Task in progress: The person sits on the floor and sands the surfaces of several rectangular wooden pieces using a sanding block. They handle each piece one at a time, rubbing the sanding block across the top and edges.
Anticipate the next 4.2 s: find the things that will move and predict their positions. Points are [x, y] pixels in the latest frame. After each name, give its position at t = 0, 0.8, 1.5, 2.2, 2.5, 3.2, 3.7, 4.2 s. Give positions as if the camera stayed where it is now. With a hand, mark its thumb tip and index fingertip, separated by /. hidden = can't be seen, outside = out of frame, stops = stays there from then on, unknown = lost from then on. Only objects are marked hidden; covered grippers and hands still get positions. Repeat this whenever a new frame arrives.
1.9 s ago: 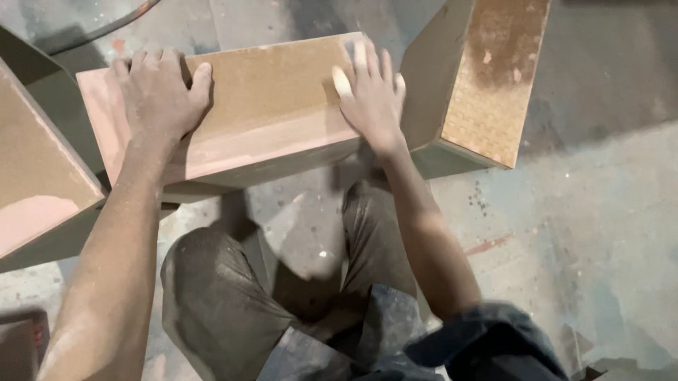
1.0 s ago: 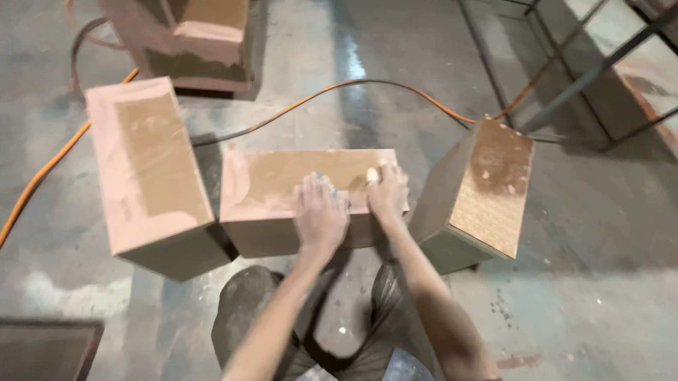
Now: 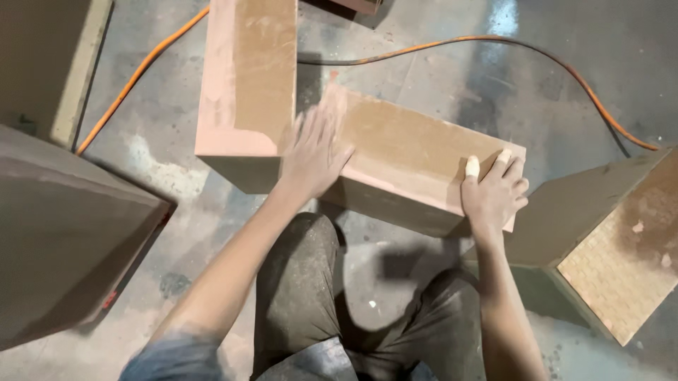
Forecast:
wooden drawer box with thin pink filler edges: [413, 161] [396, 162] [387, 151] [383, 145] [389, 145] [387, 150] stops
small blue-grey sanding pad: hidden hidden hidden hidden hidden [315, 158] [270, 147] hidden
left hand: [349, 148]/[328, 107] [353, 101]/[326, 71] [371, 124]/[351, 95] [444, 187]/[441, 151] [355, 179]/[362, 146] [321, 193]/[330, 155] [285, 193]/[275, 154] [334, 141]/[312, 105]
right hand: [469, 162]/[504, 152] [456, 157]/[490, 145] [495, 152]/[487, 148] [507, 154]/[499, 150] [500, 151]/[493, 153] [492, 151]/[487, 150] [488, 153]/[484, 151] [467, 150]/[480, 148]

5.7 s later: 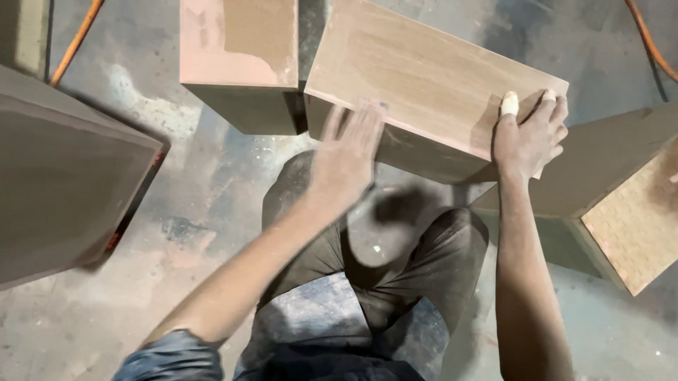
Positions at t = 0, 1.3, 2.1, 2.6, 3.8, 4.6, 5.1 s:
wooden drawer box with thin pink filler edges: [432, 93] [449, 135] [452, 139] [438, 147] [442, 143] [483, 144] [470, 138]
small blue-grey sanding pad: [376, 110] [465, 246] [548, 182] [515, 187] [556, 166] hidden hidden
left hand: [354, 142]/[359, 96] [468, 247]/[464, 235] [453, 172]/[456, 139] [494, 179]/[507, 144] [470, 184]/[473, 132] [417, 173]/[425, 137] [391, 165]/[401, 145]
right hand: [508, 95]/[550, 89] [462, 255]/[468, 225] [512, 211]/[549, 181] [526, 225]/[547, 186] [538, 182]/[574, 148] [419, 88]/[427, 51] [355, 81]/[359, 47]

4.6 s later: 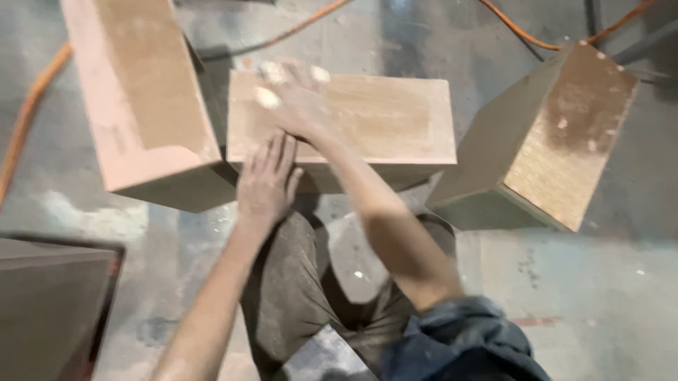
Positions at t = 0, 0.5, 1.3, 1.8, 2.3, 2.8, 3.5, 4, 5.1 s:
wooden drawer box with thin pink filler edges: [341, 129] [321, 128] [339, 125] [332, 147] [339, 178] [437, 92] [446, 115] stops
wooden drawer box with wide pink filler border: [146, 101] [146, 101] [146, 101] [146, 101] [146, 101] [146, 101] [146, 101] [139, 121] [206, 158]
small blue-grey sanding pad: hidden hidden [421, 100] [445, 148] [552, 162] [556, 179] [549, 174] [548, 169] [543, 173]
left hand: [303, 170]/[294, 137] [281, 170]/[280, 150] [279, 160]/[257, 149] [306, 138]/[282, 101] [342, 98]/[313, 116] [479, 57]/[473, 33] [320, 95]/[285, 62] [193, 97]/[158, 65] [251, 142]/[247, 103]
right hand: [281, 102]/[280, 73] [226, 111]/[222, 84] [386, 125]/[397, 98] [476, 174]/[463, 149] [553, 185]/[557, 160] [564, 205]/[573, 175] [553, 195]/[562, 169] [551, 191]/[558, 167] [547, 185]/[555, 161]

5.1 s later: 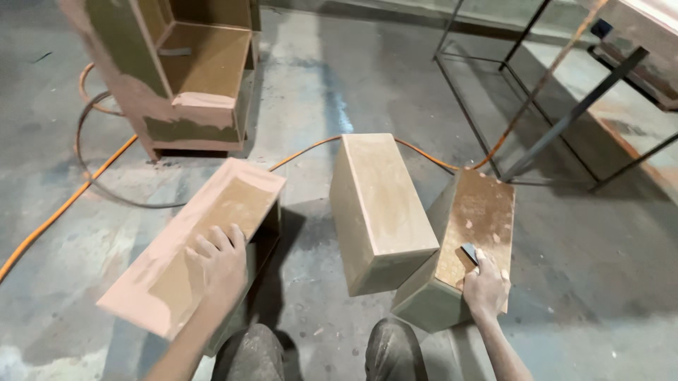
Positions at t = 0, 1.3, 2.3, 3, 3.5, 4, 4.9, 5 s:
wooden drawer box with wide pink filler border: [199, 254] [196, 300] [174, 301] [159, 289] [160, 288] [165, 289] [199, 283] [199, 278]
small blue-grey sanding pad: [470, 254] [359, 256] [289, 262] [262, 217] [290, 249] [294, 249] [173, 259] [159, 260]
left hand: [232, 248]/[232, 216] [239, 315]/[222, 269] [229, 298]/[231, 268] [224, 298]/[228, 270] [217, 298]/[222, 264] [220, 306]/[225, 270] [128, 302]/[93, 302] [108, 306]/[105, 313]
right hand: [475, 263]/[476, 244] [367, 271]/[367, 244] [282, 281]/[286, 244] [259, 250]/[266, 220] [279, 271]/[284, 233] [288, 280]/[292, 241] [186, 283]/[194, 247] [159, 299]/[147, 269]

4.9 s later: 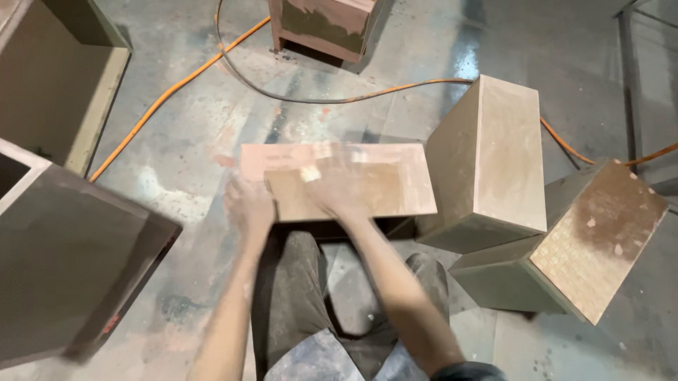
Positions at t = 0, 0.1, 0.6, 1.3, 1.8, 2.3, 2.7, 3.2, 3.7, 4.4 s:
wooden drawer box with wide pink filler border: [337, 187] [328, 184] [320, 175] [326, 172] [326, 171] [330, 169] [325, 173] [346, 179] [349, 175] [340, 162]
small blue-grey sanding pad: [300, 156] [289, 152] [305, 140] [368, 152] [305, 147] [281, 133] [281, 150] [280, 173] hidden hidden
left hand: [261, 177]/[234, 165] [241, 172]/[234, 177] [235, 161]/[233, 170] [235, 161]/[231, 168] [232, 159]/[231, 167] [228, 157]/[231, 167] [223, 162]/[225, 169] [291, 216]/[282, 190] [289, 178]/[273, 153] [280, 130]/[256, 100]
right hand: [303, 182]/[317, 153] [279, 186]/[276, 156] [288, 173]/[286, 148] [327, 166]/[337, 144] [288, 166]/[298, 146] [253, 162]/[259, 147] [341, 143]/[361, 137] [336, 166]/[342, 142] [326, 165]/[334, 139] [323, 140]/[334, 116]

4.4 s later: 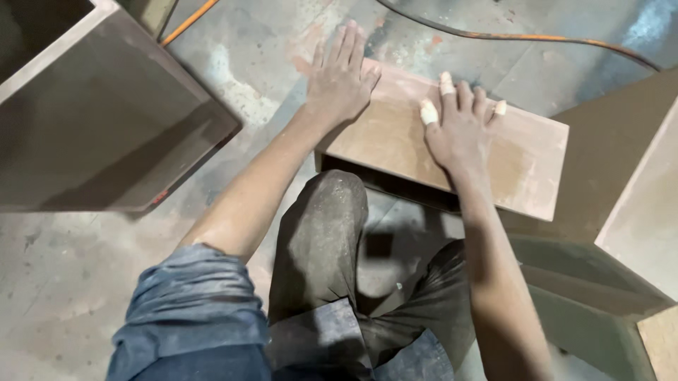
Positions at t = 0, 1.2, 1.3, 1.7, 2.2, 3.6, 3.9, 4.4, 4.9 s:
wooden drawer box with wide pink filler border: [440, 143] [445, 155] [447, 156] [436, 164] [440, 166] [429, 166] [439, 167] [427, 146] [425, 133]
left hand: [376, 84]/[355, 36] [380, 127]/[360, 83] [385, 105]/[353, 58] [395, 124]/[364, 79] [400, 127]/[366, 85] [368, 134]/[348, 90] [368, 171]/[354, 131] [335, 157]/[319, 116] [380, 178]/[367, 129]
right hand: [427, 109]/[451, 78] [429, 104]/[452, 79] [429, 106]/[450, 81] [431, 116]/[452, 91] [436, 118]/[454, 95] [452, 108]/[457, 100] [447, 110]/[456, 105] [432, 96]/[450, 88] [427, 86]/[446, 78]

